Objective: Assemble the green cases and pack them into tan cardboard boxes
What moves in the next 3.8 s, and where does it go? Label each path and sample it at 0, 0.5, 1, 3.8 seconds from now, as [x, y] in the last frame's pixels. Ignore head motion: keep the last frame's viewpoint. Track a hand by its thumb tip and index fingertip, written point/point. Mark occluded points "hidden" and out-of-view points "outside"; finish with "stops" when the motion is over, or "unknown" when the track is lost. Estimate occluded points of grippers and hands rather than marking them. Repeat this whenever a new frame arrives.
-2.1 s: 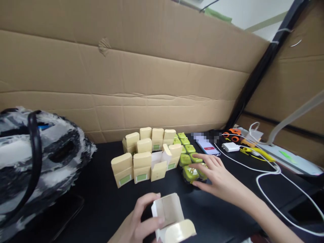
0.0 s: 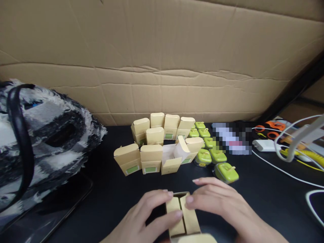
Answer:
tan cardboard box: [183, 218] [182, 216] [182, 217] [112, 142]
tan cardboard box: [128, 160] [128, 160] [128, 160] [139, 198]
left hand: [164, 240]/[177, 215] [166, 241]/[165, 219] [166, 238]/[176, 210] [140, 213]/[150, 201]
right hand: outside/[188, 204] [188, 208]/[181, 200] [186, 210]/[178, 201] [227, 185]/[226, 173]

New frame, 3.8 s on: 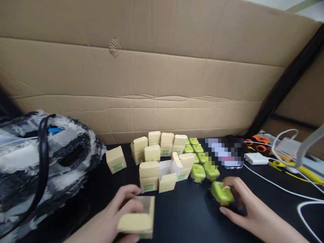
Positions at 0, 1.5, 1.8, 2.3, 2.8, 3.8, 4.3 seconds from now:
tan cardboard box: [138, 217] [158, 240] [161, 238] [165, 231] [166, 225] stops
green case with clear base: [222, 193] [168, 214] [168, 218] [162, 222] hidden hidden hidden
left hand: [139, 236]/[149, 220] outside/[154, 217] outside/[152, 205] outside/[153, 205] outside outside/[151, 214] outside/[151, 227]
right hand: [224, 202]/[221, 189] [174, 238]/[169, 194] [173, 242]/[165, 203] [174, 229]/[164, 225] outside/[179, 231] [177, 221]/[169, 210] [174, 214]/[167, 207]

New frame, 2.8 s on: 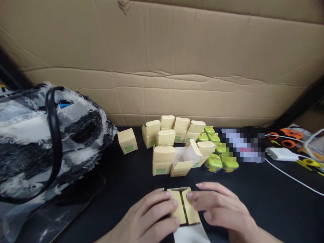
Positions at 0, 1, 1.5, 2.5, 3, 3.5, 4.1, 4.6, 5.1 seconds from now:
tan cardboard box: [184, 211] [184, 208] [183, 209] [183, 209] [132, 186] [130, 153] [129, 147] stops
tan cardboard box: [163, 161] [163, 161] [163, 161] [163, 161] [163, 161] [163, 161] [163, 161] [155, 171] [184, 221]
green case with clear base: [214, 163] [214, 163] [214, 163] [214, 163] [214, 163] [214, 163] [216, 162] [217, 168] [226, 191]
left hand: [163, 235]/[177, 225] [167, 231]/[167, 198] [168, 235]/[166, 209] [172, 241]/[174, 197] [122, 193]/[137, 176] [125, 158]/[128, 144] [133, 152]/[134, 135] [150, 177]/[156, 156] [161, 235]/[174, 216]
right hand: outside/[202, 221] [194, 207]/[188, 197] [190, 199]/[184, 193] [189, 197]/[180, 199] [203, 207]/[193, 197] [242, 188]/[236, 176] [218, 168]/[216, 157] [221, 174]/[214, 169] [231, 199]/[229, 193]

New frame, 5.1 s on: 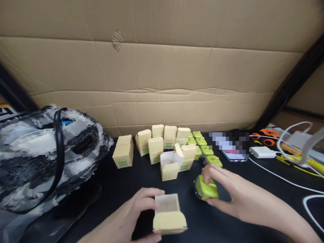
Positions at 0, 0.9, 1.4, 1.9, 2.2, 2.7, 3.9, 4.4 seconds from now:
tan cardboard box: [169, 214] [171, 226] [176, 221] [175, 220] [176, 224] [175, 219] [124, 169] [124, 169]
tan cardboard box: [170, 165] [170, 165] [170, 165] [170, 165] [170, 165] [170, 165] [170, 165] [165, 176]
green case with clear base: [207, 188] [179, 219] [174, 215] hidden hidden hidden hidden hidden
left hand: [151, 233]/[159, 210] outside/[160, 214] [162, 242]/[163, 211] outside/[168, 218] outside/[159, 218] outside/[166, 209] [114, 174]/[118, 162] [159, 195]/[151, 163]
right hand: [213, 196]/[209, 189] [180, 239]/[171, 217] outside/[180, 211] [193, 239]/[175, 214] [182, 216]/[171, 209] [181, 210]/[171, 199] [187, 204]/[178, 196] [179, 211]/[165, 194]

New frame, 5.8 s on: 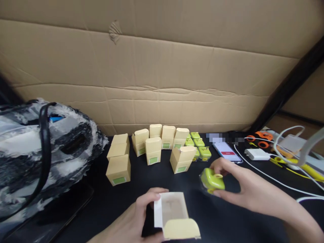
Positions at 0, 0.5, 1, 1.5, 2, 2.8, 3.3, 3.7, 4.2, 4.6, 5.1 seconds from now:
tan cardboard box: [175, 216] [168, 228] [172, 228] [176, 226] [176, 223] [141, 215] [120, 189] stops
tan cardboard box: [182, 159] [182, 159] [182, 159] [182, 159] [182, 159] [182, 159] [183, 160] [184, 180] [181, 218] [176, 224] [174, 217]
green case with clear base: [213, 181] [181, 212] [176, 222] hidden hidden hidden hidden hidden hidden hidden hidden
left hand: [160, 234]/[159, 196] outside/[161, 205] outside/[163, 209] outside/[168, 214] outside/[165, 212] [126, 228]/[140, 208] [110, 196]/[115, 179] outside/[166, 195] [161, 233]/[163, 210] [158, 241]/[163, 218] outside/[161, 185]
right hand: [215, 186]/[216, 177] [186, 229]/[188, 210] [186, 225]/[180, 234] outside/[178, 219] [179, 210]/[175, 206] [189, 197]/[181, 193] [189, 163]/[189, 148] [187, 184]/[188, 167] outside/[180, 219] outside/[201, 227] [192, 176]/[190, 169]

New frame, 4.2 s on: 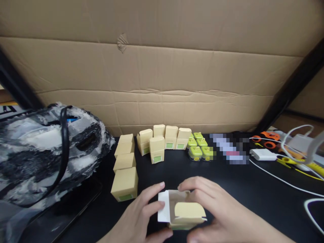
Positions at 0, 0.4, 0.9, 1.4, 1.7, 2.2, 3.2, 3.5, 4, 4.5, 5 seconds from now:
tan cardboard box: [183, 211] [178, 216] [177, 211] [177, 210] [177, 209] [174, 214] [178, 212] [179, 212] [178, 210] [178, 211] [176, 209]
green case with clear base: [195, 153] [195, 153] [195, 153] [197, 156] [190, 168] [181, 201] [176, 206] [176, 205] hidden hidden hidden
left hand: [164, 225]/[167, 203] [162, 231]/[167, 210] [174, 236]/[164, 181] [171, 235]/[164, 185] [170, 229]/[166, 185] [172, 236]/[167, 186] outside/[157, 187] [164, 237]/[161, 207] [166, 233]/[175, 201] [169, 237]/[174, 208] [164, 230]/[161, 191]
right hand: outside/[182, 211] outside/[202, 220] [193, 173]/[192, 166] [197, 161]/[195, 156] [191, 175]/[190, 164] [182, 219]/[176, 198] [195, 202]/[200, 213] [188, 209]/[197, 215] [193, 225]/[175, 221] [189, 226]/[175, 199] [183, 196]/[172, 192]

